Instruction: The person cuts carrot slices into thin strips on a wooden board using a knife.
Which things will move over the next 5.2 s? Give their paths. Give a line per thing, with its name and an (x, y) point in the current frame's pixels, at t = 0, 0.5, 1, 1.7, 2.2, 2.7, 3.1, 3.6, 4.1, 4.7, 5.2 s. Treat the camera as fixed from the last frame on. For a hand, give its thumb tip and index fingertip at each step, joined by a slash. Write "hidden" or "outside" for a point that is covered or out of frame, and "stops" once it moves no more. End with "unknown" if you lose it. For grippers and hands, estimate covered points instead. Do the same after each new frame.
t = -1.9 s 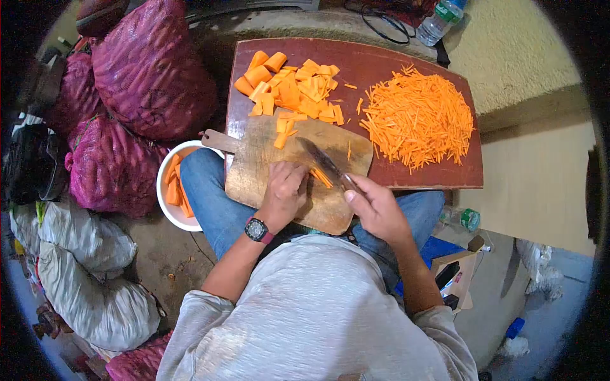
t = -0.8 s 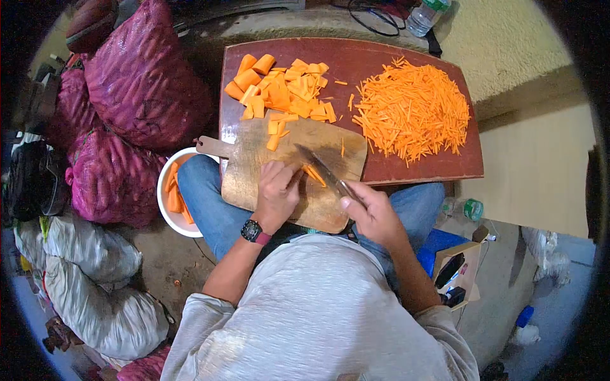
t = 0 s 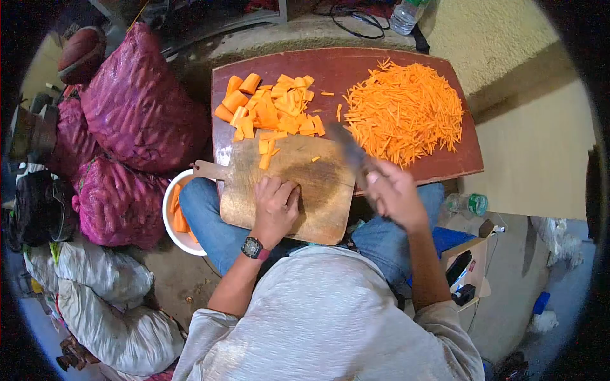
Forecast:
kitchen knife: (355, 157) (385, 157) (369, 165) (354, 176) (326, 177) (319, 175) (319, 174) (319, 176) (318, 177) (326, 180) (323, 183)
left hand: (296, 191)/(295, 188) (297, 191)/(297, 186) (348, 157)/(343, 142) (341, 128)/(345, 111) (286, 157)/(282, 148) (281, 169)/(276, 160) (276, 160)/(273, 152) (270, 116)/(268, 111) (261, 113)/(263, 106) (269, 166)/(272, 153) (272, 157)/(268, 141)
right hand: (369, 175)/(360, 168) (377, 162)/(379, 143) (367, 197)/(369, 172) (362, 207)/(358, 186) (323, 214)/(320, 194) (316, 215)/(314, 189) (316, 214)/(315, 188) (316, 214)/(315, 187) (315, 215)/(315, 189) (338, 212)/(337, 183) (333, 214)/(333, 185)

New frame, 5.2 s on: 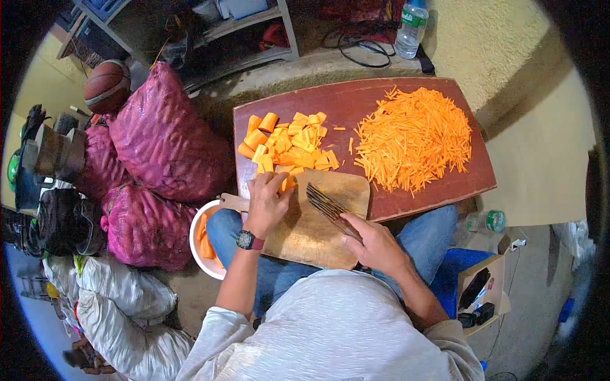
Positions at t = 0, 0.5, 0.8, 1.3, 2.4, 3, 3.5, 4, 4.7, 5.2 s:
kitchen knife: (335, 213) (352, 209) (354, 212) (347, 223) (341, 223) (340, 220) (331, 212) stops
flat carrot slices: (286, 184) (329, 206) stops
left hand: (290, 190)/(286, 177) (331, 215)/(328, 200) (331, 218)/(328, 205) (326, 227)/(331, 208) (319, 228)/(326, 206) (316, 226)/(326, 206) (315, 227)/(324, 207) (316, 228)/(323, 209) stops
right hand: (346, 241)/(345, 215) (357, 229)/(356, 214) (359, 233)/(357, 214) (355, 246)/(353, 227) (348, 242)/(346, 221) (347, 241)/(345, 217) (342, 234)/(341, 216) stops

